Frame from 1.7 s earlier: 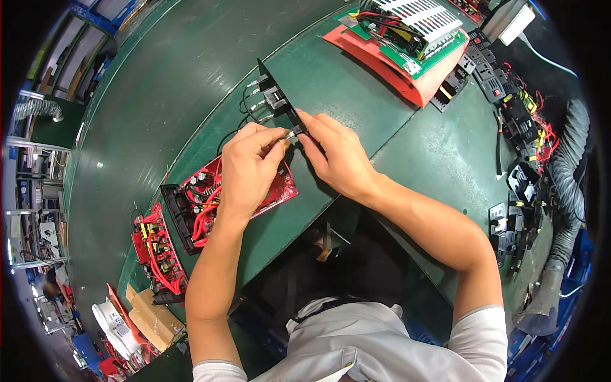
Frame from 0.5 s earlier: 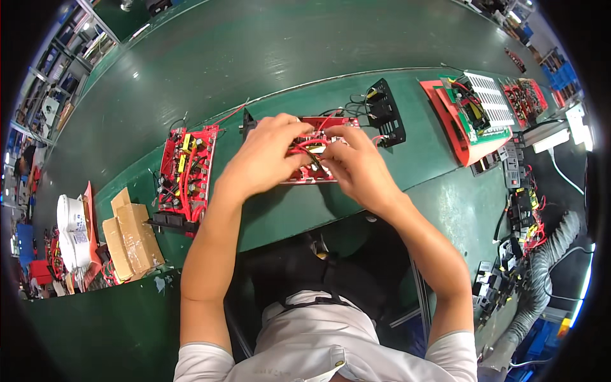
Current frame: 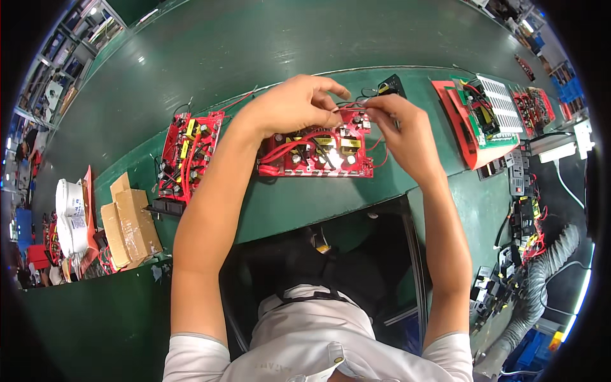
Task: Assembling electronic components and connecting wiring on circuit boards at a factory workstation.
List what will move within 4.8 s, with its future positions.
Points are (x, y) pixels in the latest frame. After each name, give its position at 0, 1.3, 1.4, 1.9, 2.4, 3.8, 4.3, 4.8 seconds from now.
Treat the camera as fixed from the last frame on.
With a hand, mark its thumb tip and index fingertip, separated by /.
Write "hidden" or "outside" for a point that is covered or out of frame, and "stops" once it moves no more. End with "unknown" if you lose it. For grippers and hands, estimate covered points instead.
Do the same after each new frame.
left hand: (339, 120)/(346, 98) (330, 92)/(332, 84) (324, 81)/(323, 73) (329, 126)/(330, 115) (332, 124)/(332, 113) (325, 114)/(326, 105) (325, 128)/(332, 122) (333, 151)/(335, 130)
right hand: (370, 110)/(367, 103) (342, 122)/(344, 128) (338, 128)/(340, 134) (347, 108)/(344, 111) (343, 111)/(340, 111) (353, 123)/(356, 124) (352, 135)/(354, 129) (351, 131)/(352, 129)

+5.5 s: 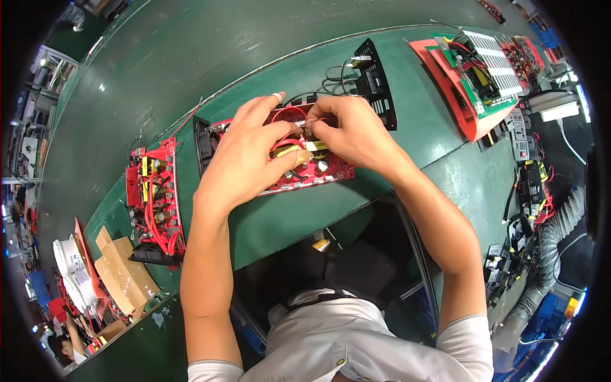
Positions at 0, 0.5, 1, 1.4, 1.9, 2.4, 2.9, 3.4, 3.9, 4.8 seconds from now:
left hand: (296, 154)/(296, 126) (301, 153)/(300, 128) (303, 152)/(301, 128) (292, 129)/(298, 117) (277, 132)/(282, 106) (286, 135)/(289, 123) (289, 136)/(291, 122) (308, 167)/(296, 135) (312, 168)/(296, 136) (308, 163)/(299, 136)
right hand: (316, 122)/(317, 120) (318, 122)/(320, 120) (320, 119)/(321, 117) (328, 129)/(322, 120) (310, 92)/(308, 95) (301, 102)/(299, 104) (308, 109)/(312, 118) (323, 121)/(323, 114) (322, 132)/(318, 123) (316, 129)/(315, 123)

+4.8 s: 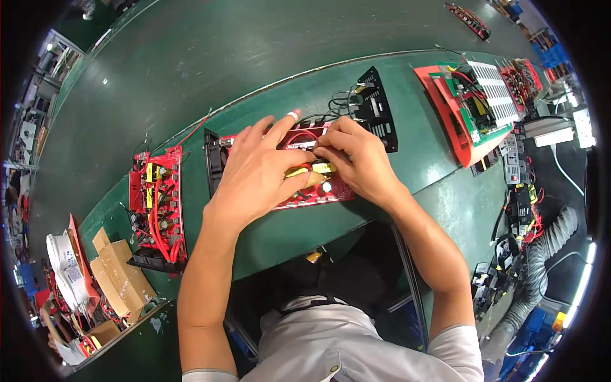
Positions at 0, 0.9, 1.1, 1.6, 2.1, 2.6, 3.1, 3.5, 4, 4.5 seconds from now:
red circuit board with wires: (286, 170) (281, 167) (294, 171) (292, 129) (137, 77) (105, 140) stops
black plastic socket panel: (486, 162) (486, 162) (486, 162) (486, 162) (486, 162) (486, 162) (486, 162) (486, 162) (487, 165) (485, 184)
black plastic socket panel: hidden hidden hidden hidden (510, 284) (510, 284) (501, 284) (501, 268) (506, 276) (506, 276)
left hand: (313, 180)/(305, 154) (308, 177)/(302, 152) (294, 168)/(290, 128) (223, 118)/(231, 95) (126, 80)/(119, 69) (277, 99)/(269, 75) (297, 113)/(296, 94) (302, 118)/(300, 98) (309, 122)/(307, 103) (357, 145)/(362, 126)
right hand: (322, 149)/(322, 142) (315, 143)/(317, 136) (334, 142)/(334, 129) (387, 166)/(389, 152) (359, 158)/(363, 146) (478, 208)/(500, 185) (496, 281)/(508, 283) (495, 271)/(505, 270) (485, 169)/(494, 147) (482, 189)/(490, 170)

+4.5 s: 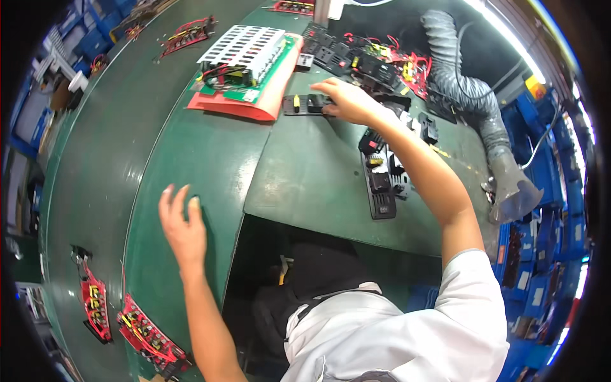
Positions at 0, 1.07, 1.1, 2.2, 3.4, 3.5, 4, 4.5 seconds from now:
red circuit board with wires: (188, 35) (188, 35) (188, 35) (188, 35) (135, 175) (155, 213) (165, 253) (165, 253)
black plastic socket panel: (307, 105) (236, 199) (231, 204) (208, 134) (225, 117) (229, 114) (214, 125) (188, 153)
left hand: (194, 200)/(185, 185) (244, 216)/(222, 168) (237, 217)/(213, 171) (159, 188)/(158, 181) (114, 235)/(116, 216) (122, 267)/(125, 253) (160, 225)/(156, 199) (156, 183)/(151, 169)
right hand: (325, 105)/(314, 86) (260, 187)/(244, 157) (252, 189)/(237, 163) (221, 158)/(215, 130) (226, 141)/(224, 127) (226, 133)/(226, 123) (221, 144)/(221, 108) (191, 149)/(186, 141)

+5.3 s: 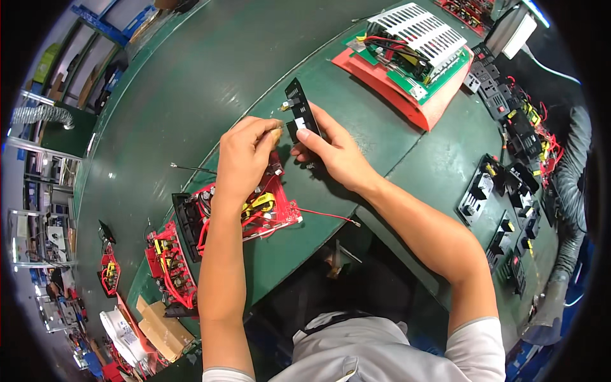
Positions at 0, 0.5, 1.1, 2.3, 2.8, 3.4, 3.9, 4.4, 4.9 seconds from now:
black plastic socket panel: (304, 120) (303, 121) (298, 139) (299, 137) (297, 138) (296, 151) (305, 125) (302, 128) (291, 132)
left hand: (271, 133)/(277, 123) (278, 131)/(279, 126) (267, 122)/(263, 106) (268, 134)/(274, 127) (269, 136)/(274, 130) (275, 141)/(277, 138) (176, 148)/(174, 138) (276, 163)/(276, 151) (269, 161)/(272, 151)
right hand: (298, 130)/(296, 103) (297, 141)/(298, 104) (296, 155)/(297, 106) (295, 150)/(289, 118) (296, 155)/(290, 117) (296, 166)/(289, 127) (299, 135)/(294, 116) (299, 136)/(288, 126) (287, 151)/(285, 118)

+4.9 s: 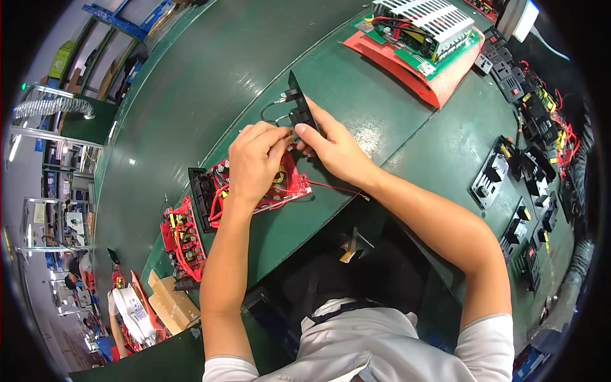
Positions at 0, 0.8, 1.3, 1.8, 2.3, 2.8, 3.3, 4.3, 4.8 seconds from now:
black plastic socket panel: (303, 110) (302, 109) (299, 113) (293, 116) (295, 121) (271, 107) stops
left hand: (281, 138)/(284, 128) (238, 136)/(232, 120) (264, 115)/(268, 106) (264, 118)/(264, 106) (265, 118)/(266, 111) (256, 128)/(247, 107) (289, 177)/(285, 155) (267, 202)/(271, 191) (288, 141)/(289, 133)
right hand: (298, 127)/(298, 98) (298, 128)/(300, 92) (295, 131)/(298, 92) (290, 139)/(287, 91) (293, 146)/(288, 98) (317, 377)/(268, 271) outside/(365, 375) outside outside/(229, 381)

